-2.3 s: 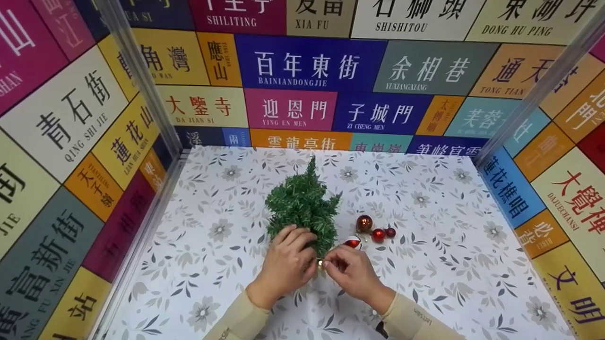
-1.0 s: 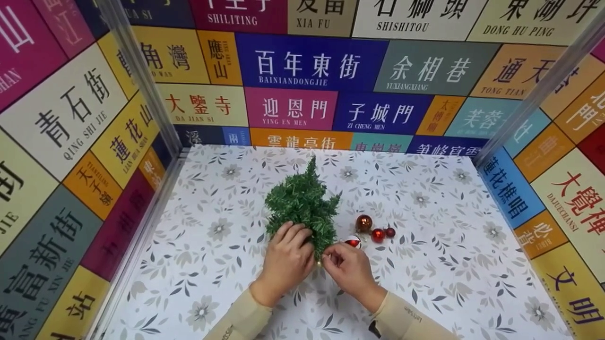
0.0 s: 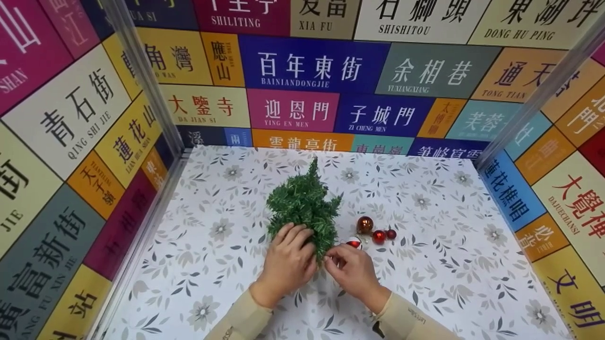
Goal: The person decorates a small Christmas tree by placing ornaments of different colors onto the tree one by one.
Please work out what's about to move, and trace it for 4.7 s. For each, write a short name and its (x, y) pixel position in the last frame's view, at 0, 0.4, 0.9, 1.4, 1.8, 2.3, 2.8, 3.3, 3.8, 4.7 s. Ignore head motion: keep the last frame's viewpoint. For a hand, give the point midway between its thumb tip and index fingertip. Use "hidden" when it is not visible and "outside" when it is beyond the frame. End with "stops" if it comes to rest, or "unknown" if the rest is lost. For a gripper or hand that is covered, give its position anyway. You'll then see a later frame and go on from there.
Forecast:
right hand: (332, 253) (338, 253) (356, 254) (375, 250) (374, 244) (359, 238) stops

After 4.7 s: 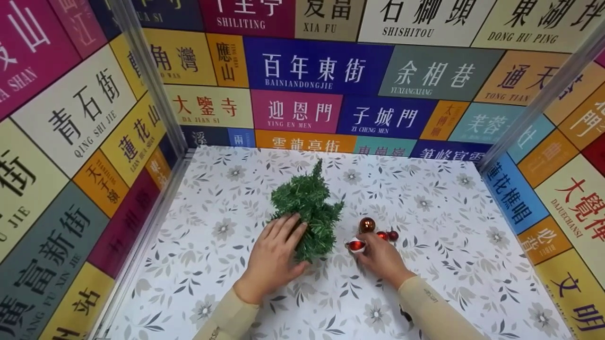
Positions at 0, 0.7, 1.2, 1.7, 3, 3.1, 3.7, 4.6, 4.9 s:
red and white ball ornament: (356, 246) (356, 246) (356, 246) (356, 246) (358, 246) (358, 248) (347, 252) (329, 257) (328, 262)
left hand: (312, 238) (306, 238) (299, 237) (296, 235) (300, 237) (300, 237) (303, 239) (310, 246) (312, 247)
right hand: (363, 241) (363, 241) (363, 242) (363, 242) (364, 242) (364, 243) (353, 249) (335, 253) (334, 257)

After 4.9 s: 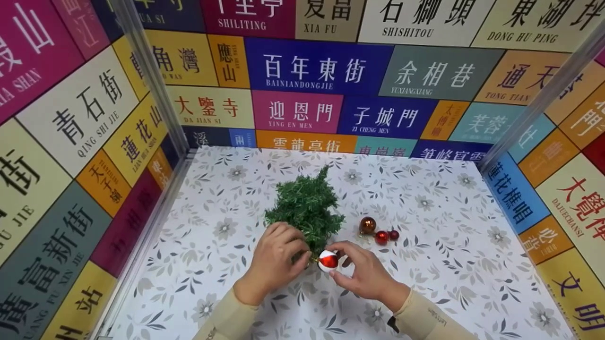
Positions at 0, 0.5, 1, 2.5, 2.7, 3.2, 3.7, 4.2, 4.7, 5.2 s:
red and white ball ornament: (328, 261) (307, 276) (309, 274) (317, 259) (317, 259) (314, 260) (316, 257) (315, 264) (320, 264) (323, 262)
left hand: (313, 245) (315, 250) (315, 248) (311, 231) stops
right hand: (334, 255) (333, 256) (322, 255) (325, 236) (324, 236) (321, 237) (324, 233) (322, 242) (325, 242) (327, 239)

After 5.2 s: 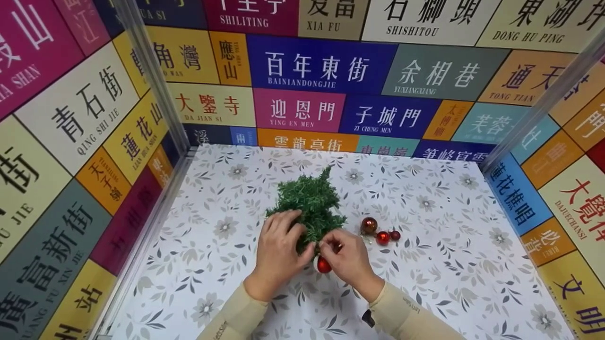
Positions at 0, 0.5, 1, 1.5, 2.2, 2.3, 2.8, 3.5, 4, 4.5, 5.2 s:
left hand: (313, 231) (314, 224) (314, 224) (314, 225) (316, 224) (316, 224) (315, 224) (312, 223) (307, 222) (303, 221) (297, 219)
right hand: (328, 239) (351, 242) (386, 245) (410, 236) (401, 229) stops

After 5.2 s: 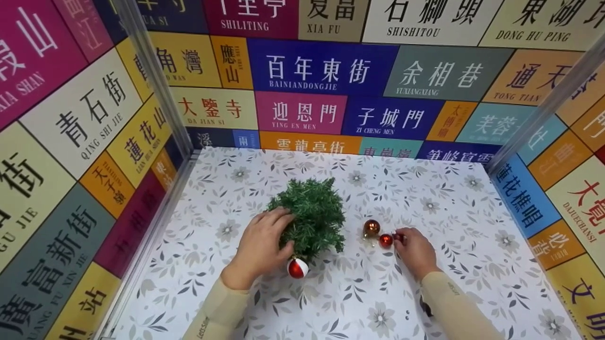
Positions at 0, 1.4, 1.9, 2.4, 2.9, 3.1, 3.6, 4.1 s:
small dark red ball ornament: (398, 238) (398, 237) (397, 237) (398, 237) (404, 236) (404, 234) (393, 234) (363, 247)
left hand: (298, 222) (294, 220) (294, 219) (294, 218) (294, 220) (296, 222) (302, 226) (313, 235)
right hand: (401, 232) (400, 232) (402, 232) (401, 232) (406, 231) (407, 228) (395, 229) (366, 243)

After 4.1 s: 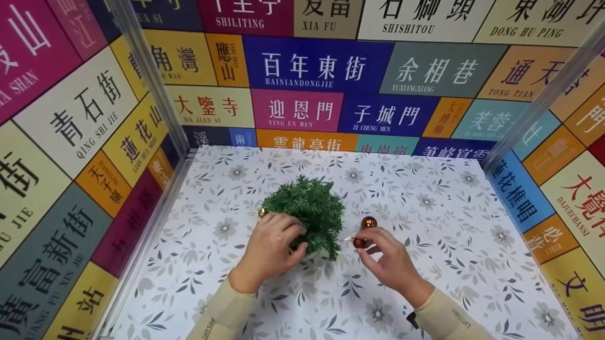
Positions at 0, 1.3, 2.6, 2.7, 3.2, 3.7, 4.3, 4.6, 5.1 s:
small dark red ball ornament: (360, 243) hidden hidden hidden (322, 263) (324, 252) (321, 256) stops
left hand: (310, 232) (325, 245) (323, 244) (323, 245) (324, 243) (322, 235) stops
right hand: (363, 239) (335, 256) (333, 252) (332, 252) (331, 250) (334, 240) (333, 243) stops

